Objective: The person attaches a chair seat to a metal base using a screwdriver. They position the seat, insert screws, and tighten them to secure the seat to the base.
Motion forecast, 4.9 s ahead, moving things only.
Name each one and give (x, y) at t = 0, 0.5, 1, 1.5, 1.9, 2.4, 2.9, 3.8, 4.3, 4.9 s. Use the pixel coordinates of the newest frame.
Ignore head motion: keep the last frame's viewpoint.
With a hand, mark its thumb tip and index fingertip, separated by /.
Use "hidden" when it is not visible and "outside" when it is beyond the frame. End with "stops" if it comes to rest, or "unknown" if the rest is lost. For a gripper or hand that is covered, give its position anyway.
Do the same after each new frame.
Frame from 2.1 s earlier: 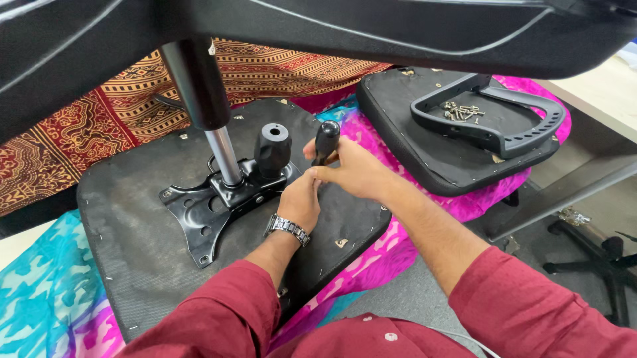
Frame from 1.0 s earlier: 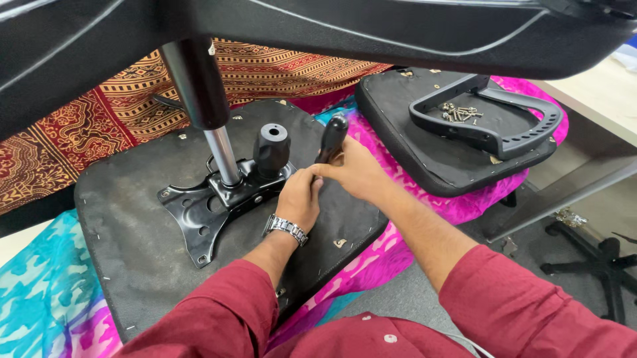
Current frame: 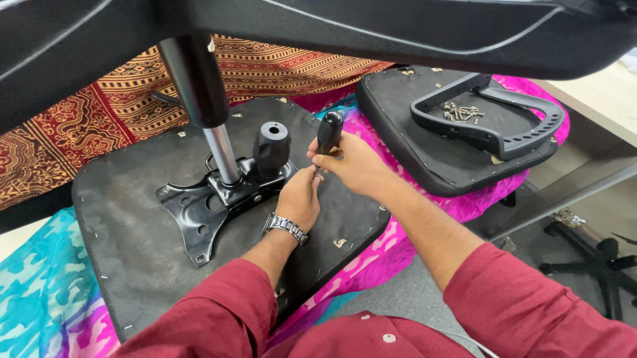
right hand: (312, 161)/(312, 151) (315, 172)/(326, 161) (310, 169)/(308, 149) (314, 167)/(320, 152) (314, 163)/(326, 150) (306, 174)/(307, 150) (311, 167)/(316, 154) (309, 171)/(321, 158) (308, 169)/(303, 157) (310, 170)/(313, 153)

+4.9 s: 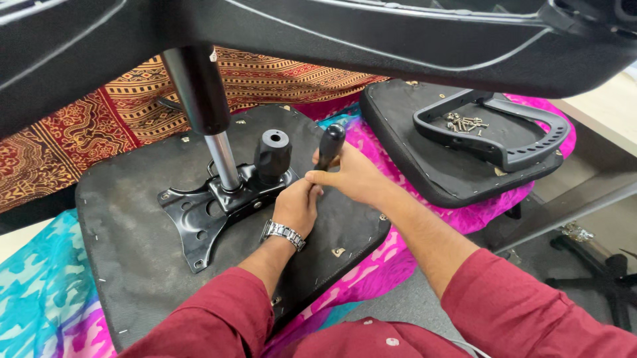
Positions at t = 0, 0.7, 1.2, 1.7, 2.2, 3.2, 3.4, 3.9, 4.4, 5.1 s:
black-handled screwdriver: (324, 159) (322, 154) (324, 160) (315, 159) (316, 159) (337, 157) (327, 151) (379, 182) (396, 212) (485, 193)
left hand: (317, 184)/(318, 184) (315, 181)/(318, 179) (318, 185)/(315, 186) (321, 186)/(319, 183) (319, 182)/(320, 183) (321, 183)/(319, 177) (314, 182)/(319, 179) (314, 209)/(316, 195) (341, 237)/(335, 211) (481, 216)/(486, 211)
right hand: (313, 176)/(316, 159) (311, 174)/(310, 149) (307, 179)/(312, 167) (311, 180)/(322, 163) (307, 174)/(308, 154) (322, 172)/(338, 162) (318, 168)/(317, 154) (369, 180)/(373, 180) (390, 204)/(387, 208) (470, 189)/(474, 194)

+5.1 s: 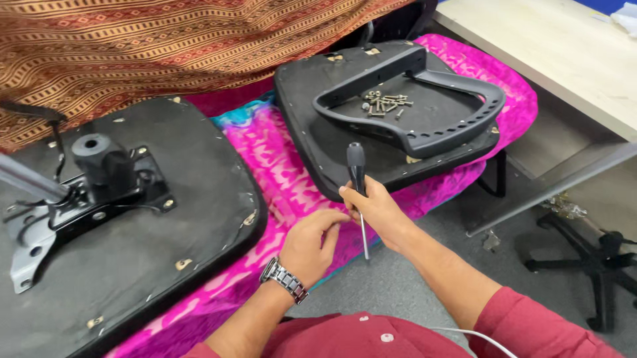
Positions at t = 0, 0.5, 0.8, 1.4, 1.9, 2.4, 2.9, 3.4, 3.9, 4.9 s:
black-handled screwdriver: (359, 194) (401, 142) (407, 108) (409, 108) (421, 101) (442, 124) (388, 216) (257, 257) (149, 275) (62, 268)
silver screw: hidden hidden hidden hidden (408, 95) (422, 123) (357, 218) (227, 270) (123, 289) hidden
left hand: (337, 225)/(345, 218) (383, 155)/(388, 147) (396, 124)/(400, 119) (397, 117)/(390, 110) (406, 103)/(409, 92) (416, 122)/(420, 115) (357, 222)/(355, 210) (226, 274)/(224, 264) (86, 295)/(83, 287) (54, 290)/(51, 282)
right hand: (341, 190)/(347, 196) (383, 142)/(388, 146) (393, 108)/(395, 115) (399, 114)/(400, 111) (410, 99)/(413, 109) (426, 116)/(424, 126) (364, 215)/(361, 215) (232, 262)/(235, 263) (128, 290)/(134, 282) (46, 291)/(64, 286)

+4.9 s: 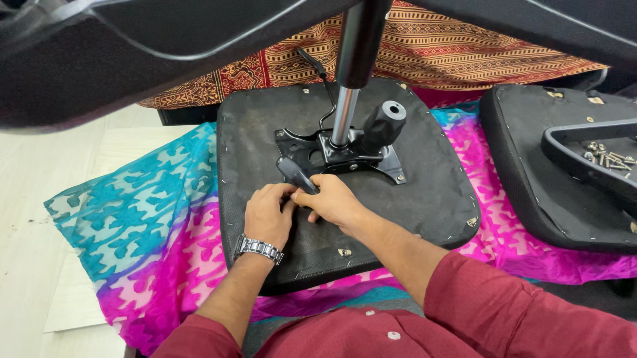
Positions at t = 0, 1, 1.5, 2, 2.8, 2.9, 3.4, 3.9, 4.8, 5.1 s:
black-handled screwdriver: (306, 184) (332, 161) (330, 164) (331, 165) (315, 169) (315, 165) (307, 170) (306, 167) (294, 158) (305, 166)
right hand: (295, 197)/(298, 199) (321, 166)/(320, 159) (318, 171)/(318, 165) (319, 172)/(318, 165) (299, 189)/(300, 173) (299, 185)/(303, 168) (284, 187)/(301, 168) (286, 195)/(288, 166) (290, 180)/(299, 159) (287, 186)/(288, 165)

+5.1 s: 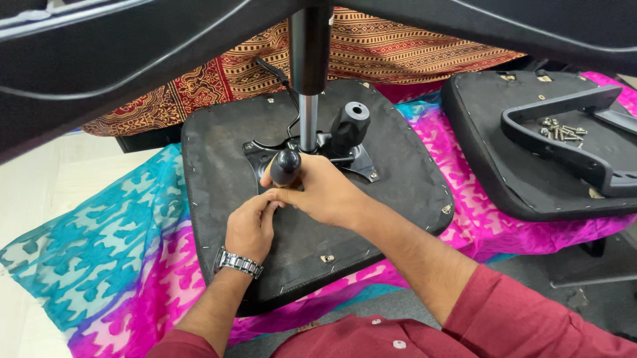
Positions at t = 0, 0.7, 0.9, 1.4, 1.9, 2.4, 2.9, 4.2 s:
black-handled screwdriver: (283, 175) (284, 172) (279, 168) (288, 169) (288, 172) (299, 168) (287, 174) (291, 172)
right hand: (267, 196)/(266, 176) (271, 194)/(290, 176) (274, 196)/(270, 176) (271, 187)/(288, 174) (272, 196)/(273, 181) (277, 192)/(293, 171) (270, 199)/(293, 182) (277, 193)/(298, 177)

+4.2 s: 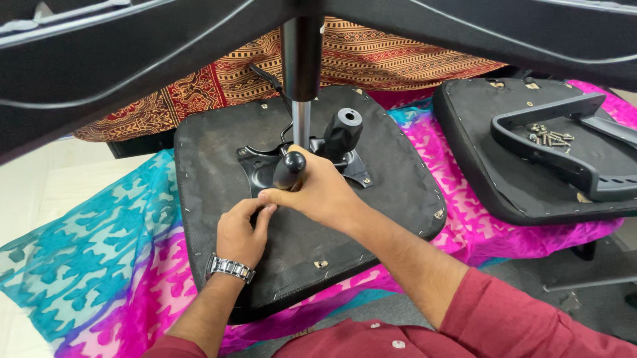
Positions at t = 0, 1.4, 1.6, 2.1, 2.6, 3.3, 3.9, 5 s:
right hand: (271, 197)/(292, 180) (275, 202)/(270, 184) (264, 197)/(284, 177) (277, 203)/(276, 185) (270, 210)/(268, 179) (273, 206)/(271, 190) (273, 210)/(273, 193) (272, 189)/(293, 174)

